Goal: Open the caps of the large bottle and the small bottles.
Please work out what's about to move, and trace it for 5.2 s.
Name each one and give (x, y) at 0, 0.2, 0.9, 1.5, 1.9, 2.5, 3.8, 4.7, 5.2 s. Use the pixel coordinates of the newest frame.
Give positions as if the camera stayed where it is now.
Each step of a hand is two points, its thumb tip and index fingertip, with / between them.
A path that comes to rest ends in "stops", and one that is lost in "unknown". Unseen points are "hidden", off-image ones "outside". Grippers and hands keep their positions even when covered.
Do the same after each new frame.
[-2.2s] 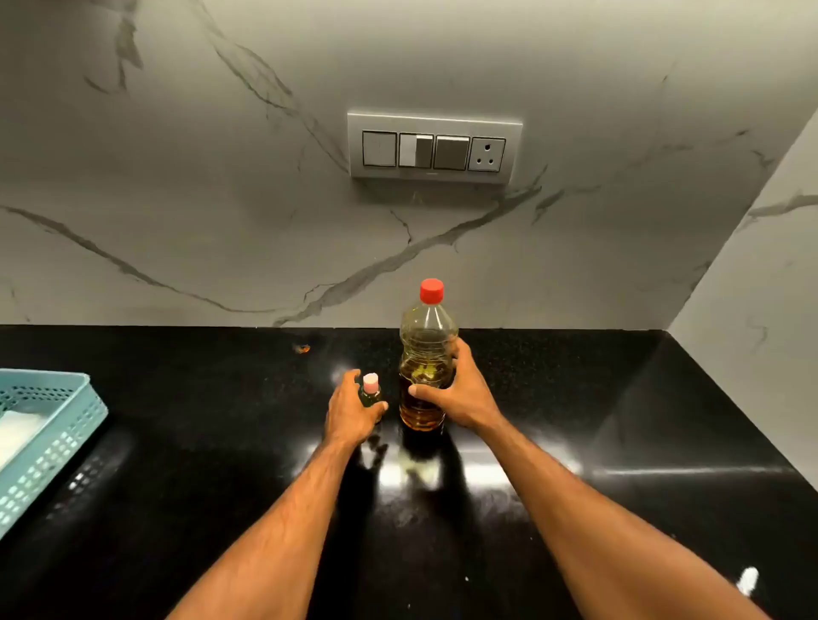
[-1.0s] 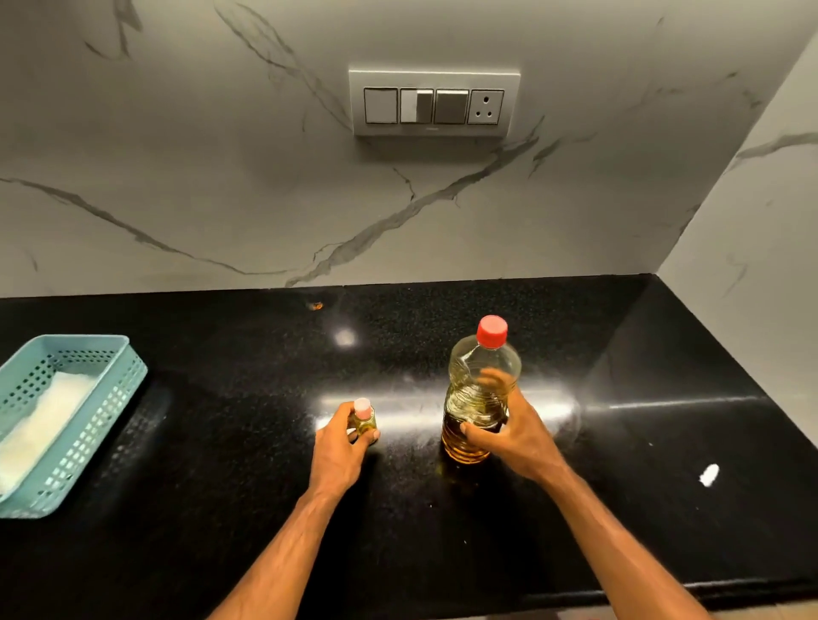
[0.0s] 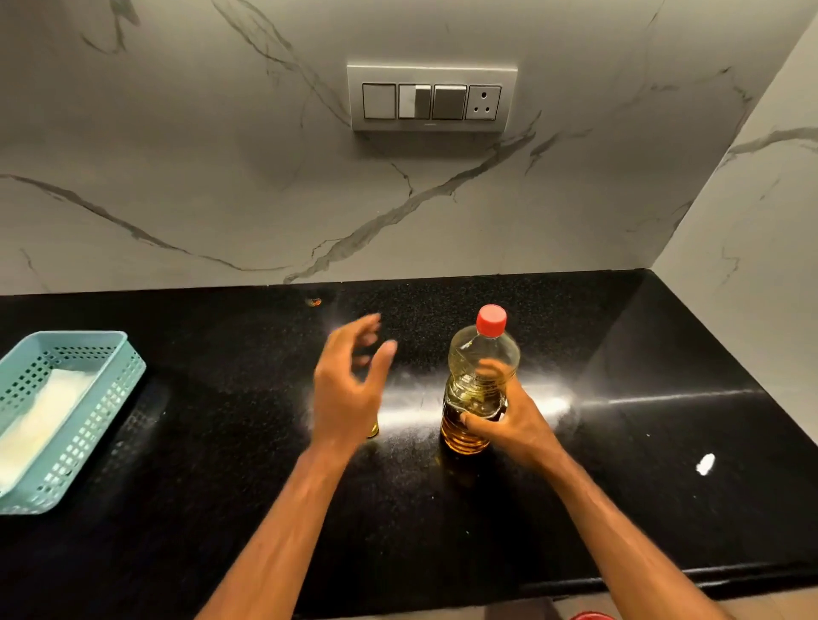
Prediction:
red bottle cap: (492, 317) (488, 313) (488, 315) (490, 315) (491, 317) (489, 289) (420, 374) stops
small clear bottle: (373, 430) (373, 430) (373, 430) (373, 430) (373, 430) (373, 430) (373, 430) (377, 393) (370, 408)
small pink cap: (364, 400) (364, 400) (365, 401) (365, 401) (365, 401) (365, 401) (365, 401) (370, 371) (373, 367)
left hand: (391, 345)/(377, 316) (484, 312)/(482, 281) (494, 322)/(489, 296) (514, 326)/(465, 306) (486, 320)/(496, 297) (495, 303)/(501, 271) (381, 327)/(384, 327) (376, 377)/(388, 358) (387, 369)/(345, 370)
right hand: (463, 422)/(477, 366) (460, 420)/(473, 363) (462, 418)/(472, 364) (461, 419)/(472, 364) (460, 418)/(472, 364) (462, 417)/(473, 366) (455, 424)/(477, 364) (363, 404)/(365, 379) (349, 412)/(355, 398)

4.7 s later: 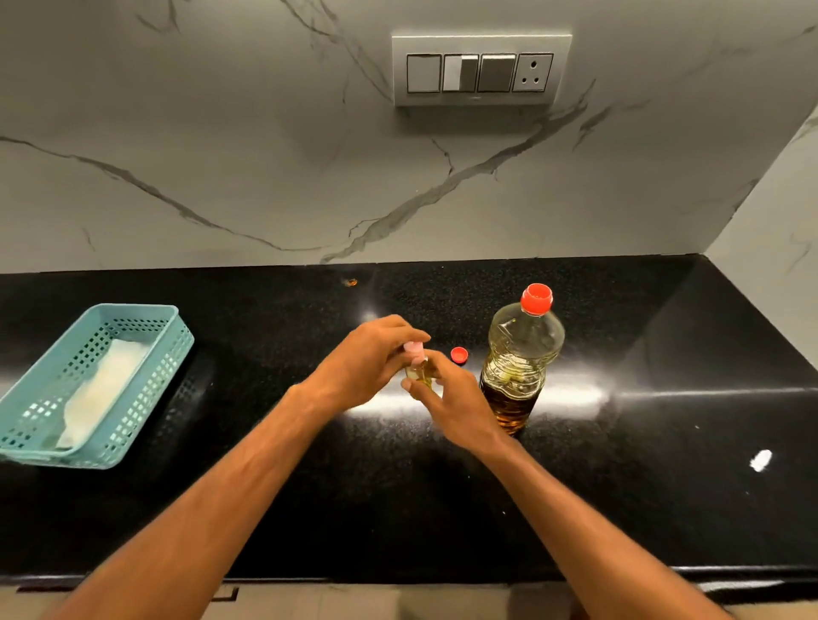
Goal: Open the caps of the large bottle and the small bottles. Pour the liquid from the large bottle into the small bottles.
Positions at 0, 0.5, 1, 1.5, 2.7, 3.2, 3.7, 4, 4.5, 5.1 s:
large plastic oil bottle: (520, 363) (520, 363) (520, 363) (520, 363) (520, 363) (520, 363) (520, 363) (520, 363) (517, 360) (513, 320)
small clear bottle: (418, 371) (411, 383) (420, 375) (420, 369) (425, 379) (428, 388) (419, 353) (417, 331) (433, 336) (440, 333)
small pink cap: (413, 348) (416, 344) (420, 340) (417, 333) (362, 389) (355, 403) stops
left hand: (419, 354)/(431, 335) (431, 346)/(389, 345) (428, 346)/(452, 331) (419, 341)/(437, 332) (368, 393)/(363, 388) (374, 409)/(354, 376) (436, 359)/(424, 332) (427, 328)/(415, 304) (452, 336)/(438, 309) (460, 336)/(449, 307)
right hand: (404, 380)/(406, 356) (392, 387)/(398, 373) (399, 375)/(416, 358) (400, 369)/(416, 349) (406, 393)/(423, 374) (409, 400)/(422, 378) (410, 373)/(418, 336) (553, 387)/(584, 356) (486, 368)/(522, 329) (504, 355)/(524, 296)

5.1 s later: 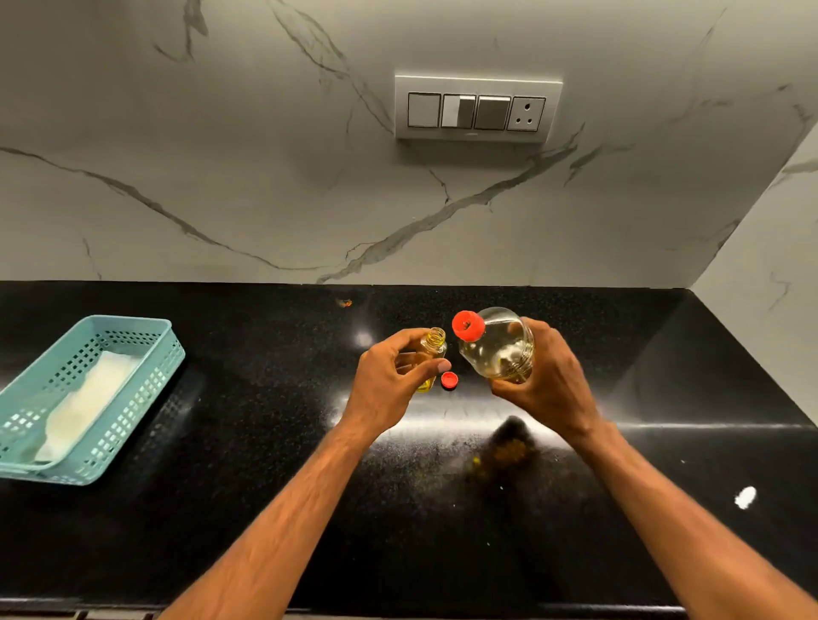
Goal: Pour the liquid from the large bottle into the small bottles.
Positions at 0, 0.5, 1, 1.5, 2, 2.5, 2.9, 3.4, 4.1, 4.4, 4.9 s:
large plastic oil bottle: (501, 348) (532, 334) (552, 321) (559, 309) (559, 304) (562, 304) (564, 304) (566, 305) stops
small clear bottle: (429, 358) (435, 361) (440, 363) (439, 360) (440, 358) (440, 360) (440, 363) (439, 366) stops
left hand: (449, 362)/(439, 333) (455, 362)/(445, 332) (460, 365)/(448, 334) (461, 360)/(448, 330) (461, 358)/(447, 326) (460, 360)/(447, 328) (462, 362)/(449, 331) (462, 366)/(449, 334) stops
right hand: (492, 382)/(512, 325) (513, 373)/(522, 306) (536, 362)/(535, 289) (543, 350)/(536, 279) (546, 351)/(535, 273) (549, 352)/(536, 274) (552, 350)/(535, 274) (554, 352)/(535, 275) stops

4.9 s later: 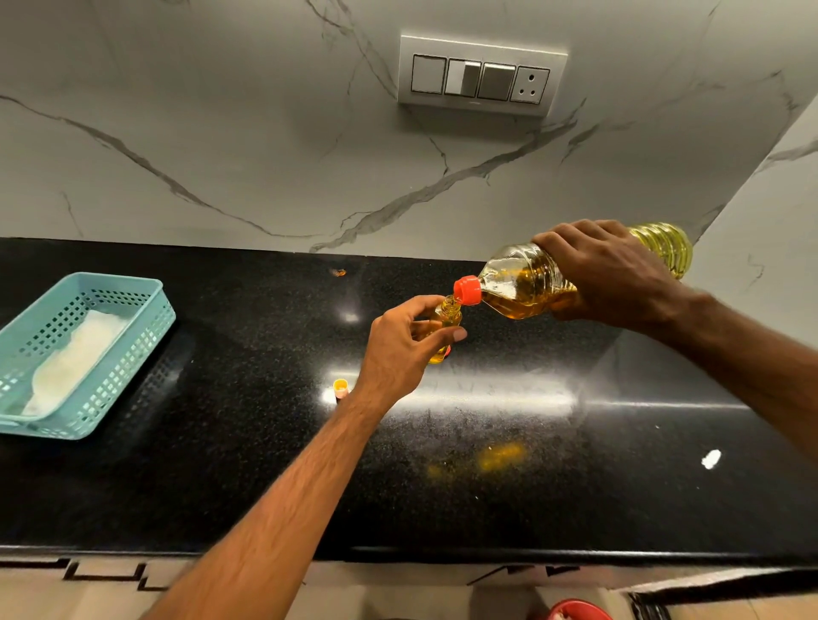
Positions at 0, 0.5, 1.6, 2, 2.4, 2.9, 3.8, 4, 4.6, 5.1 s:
large plastic oil bottle: (570, 270) (573, 271) (571, 270) (572, 270) (569, 271) (564, 280) (515, 342) stops
small clear bottle: (444, 330) (445, 331) (443, 330) (443, 330) (441, 330) (440, 327) (411, 370) (401, 386) (395, 394) (393, 396)
left hand: (464, 328)/(452, 298) (466, 330)/(455, 301) (463, 327)/(452, 297) (464, 327)/(453, 300) (463, 327)/(452, 299) (461, 325)/(448, 295) (425, 374)/(418, 351) (414, 392)/(406, 370) (407, 405)/(397, 379) (344, 382)/(343, 366)
right hand: (554, 319)/(540, 241) (555, 318)/(542, 239) (555, 318)/(542, 239) (555, 319)/(541, 238) (553, 318)/(539, 238) (542, 323)/(538, 248) (487, 343)/(519, 318) (486, 340)/(519, 318) (486, 344)/(523, 317) (494, 432)/(511, 423)

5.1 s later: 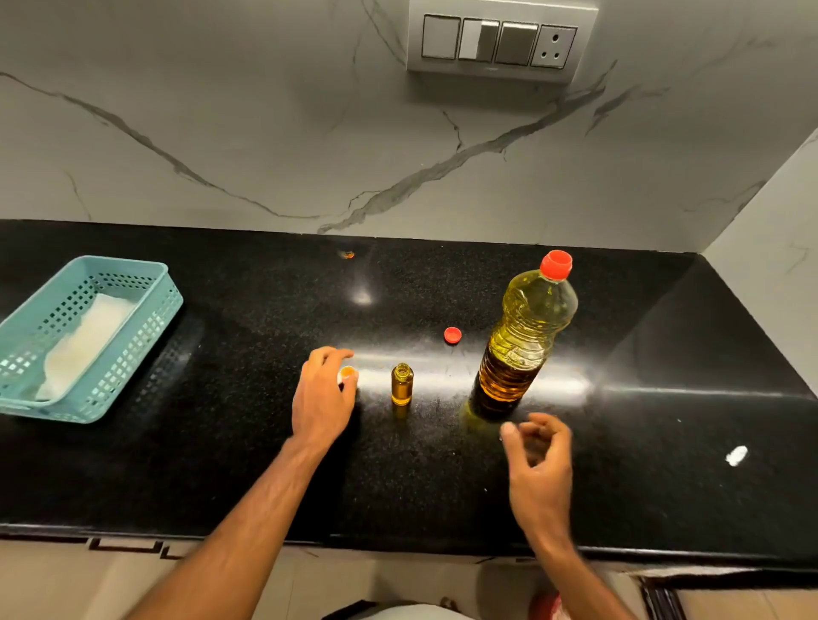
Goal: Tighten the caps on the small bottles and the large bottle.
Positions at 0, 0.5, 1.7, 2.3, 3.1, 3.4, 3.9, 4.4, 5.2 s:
small clear bottle: (401, 385) (402, 383) (400, 351) (404, 353) (411, 351) (412, 349) (411, 345) (407, 345) (386, 348)
small pink cap: (348, 376) (356, 355) (382, 298) (404, 320) (416, 314) (415, 312) (414, 311) (409, 312) (384, 323)
left hand: (350, 370)/(350, 354) (365, 354)/(361, 349) (376, 297)/(372, 289) (411, 329)/(411, 304) (424, 318)/(429, 294) (417, 313)/(420, 291) (419, 316)/(418, 292) (422, 324)/(408, 298) (393, 332)/(387, 319)
right hand: (505, 426)/(523, 417) (391, 398)/(410, 361) (383, 362)/(391, 336) (387, 362)/(397, 327) (395, 352)/(424, 294) (394, 352)/(431, 286) (394, 347)/(428, 286) (392, 347)/(426, 285) (383, 378)/(413, 320)

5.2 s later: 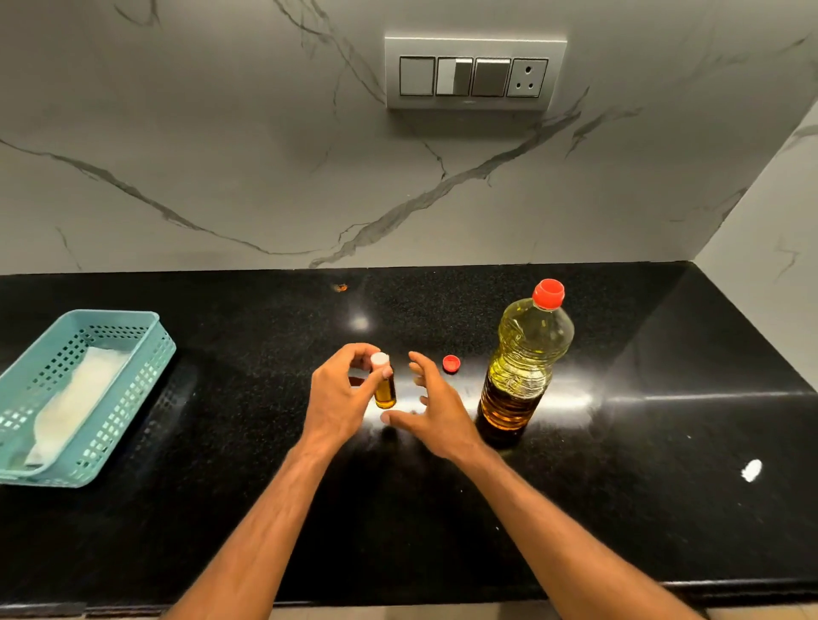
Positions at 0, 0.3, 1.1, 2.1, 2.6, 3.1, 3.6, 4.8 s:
red bottle cap: (451, 364) (444, 359) (467, 298) (559, 282) (557, 284) (559, 283) (560, 283) (544, 293)
small clear bottle: (383, 386) (371, 372) stops
small pink cap: (380, 362) (368, 349) stops
left hand: (390, 369)/(383, 356) (375, 354)/(369, 343) (406, 338)/(384, 310) (556, 354)/(519, 293) (555, 355)/(519, 295) (553, 354)/(517, 293) (556, 354)/(517, 294) (483, 378)/(467, 341)
right hand: (383, 416)/(409, 353) (434, 377)/(447, 343) (455, 316)/(459, 300) (552, 301)/(537, 274) (540, 290)/(558, 285) (536, 294)/(536, 273) (539, 293)/(539, 274) (529, 266)/(546, 243)

